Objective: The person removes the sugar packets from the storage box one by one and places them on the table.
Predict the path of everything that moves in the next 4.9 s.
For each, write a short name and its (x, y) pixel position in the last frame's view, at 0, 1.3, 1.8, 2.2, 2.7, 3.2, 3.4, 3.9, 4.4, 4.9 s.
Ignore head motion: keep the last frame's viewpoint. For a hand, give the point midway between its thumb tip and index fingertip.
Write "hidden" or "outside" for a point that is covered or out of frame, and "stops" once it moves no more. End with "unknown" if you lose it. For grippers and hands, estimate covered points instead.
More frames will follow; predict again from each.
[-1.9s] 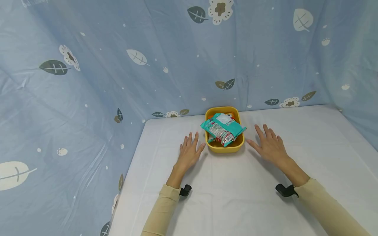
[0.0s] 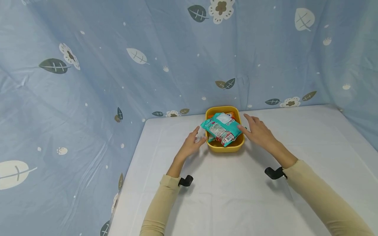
right hand: (242, 120) (232, 118) (229, 118) (227, 118) (226, 119) (225, 120) (224, 120) stops

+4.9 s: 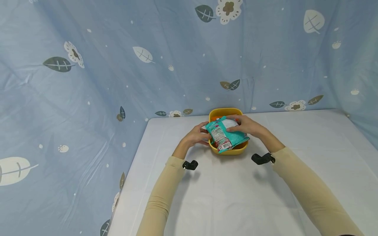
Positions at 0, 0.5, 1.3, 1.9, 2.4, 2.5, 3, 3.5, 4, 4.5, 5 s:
teal candy packet: (226, 134) (227, 134) (229, 134) (228, 134) (230, 131) (231, 131) (234, 128) (237, 124) (241, 120) (244, 119) (246, 119)
right hand: (226, 124) (227, 125) (229, 125) (230, 123) (232, 121) (233, 120) (236, 117) (240, 114) (245, 110) (248, 109) (251, 109)

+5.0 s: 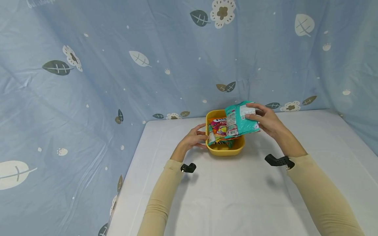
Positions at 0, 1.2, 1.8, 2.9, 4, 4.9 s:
teal candy packet: (242, 120) (251, 120) (254, 121) (261, 122) (263, 124) (262, 128)
right hand: (246, 109) (257, 111) (260, 112) (268, 113) (271, 115) (270, 119)

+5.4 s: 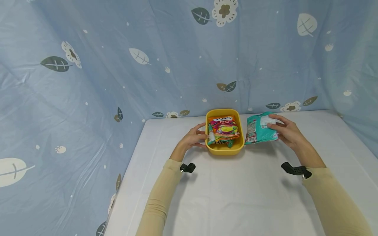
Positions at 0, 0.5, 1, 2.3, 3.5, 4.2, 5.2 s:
teal candy packet: (262, 128) (261, 130) (260, 131) (260, 134) stops
right hand: (269, 120) (268, 121) (268, 123) (268, 126) (266, 130) (266, 132) (265, 133)

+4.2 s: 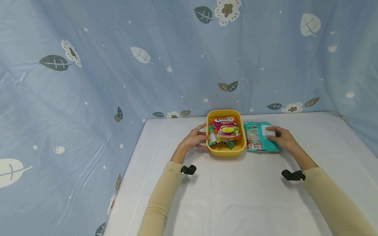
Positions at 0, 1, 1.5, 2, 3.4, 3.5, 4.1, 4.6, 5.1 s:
right hand: (268, 133) (267, 134) (266, 135) (267, 134) (261, 126) (260, 126) (252, 123) (246, 122) (240, 120)

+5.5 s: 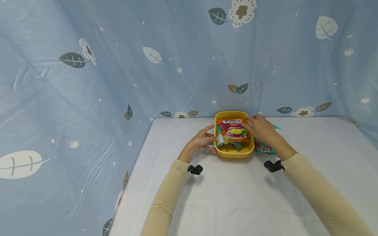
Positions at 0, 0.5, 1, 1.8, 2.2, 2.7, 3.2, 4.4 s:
right hand: (244, 122) (238, 122) (233, 123) (229, 125) (229, 125) (228, 126) (229, 125) (233, 127)

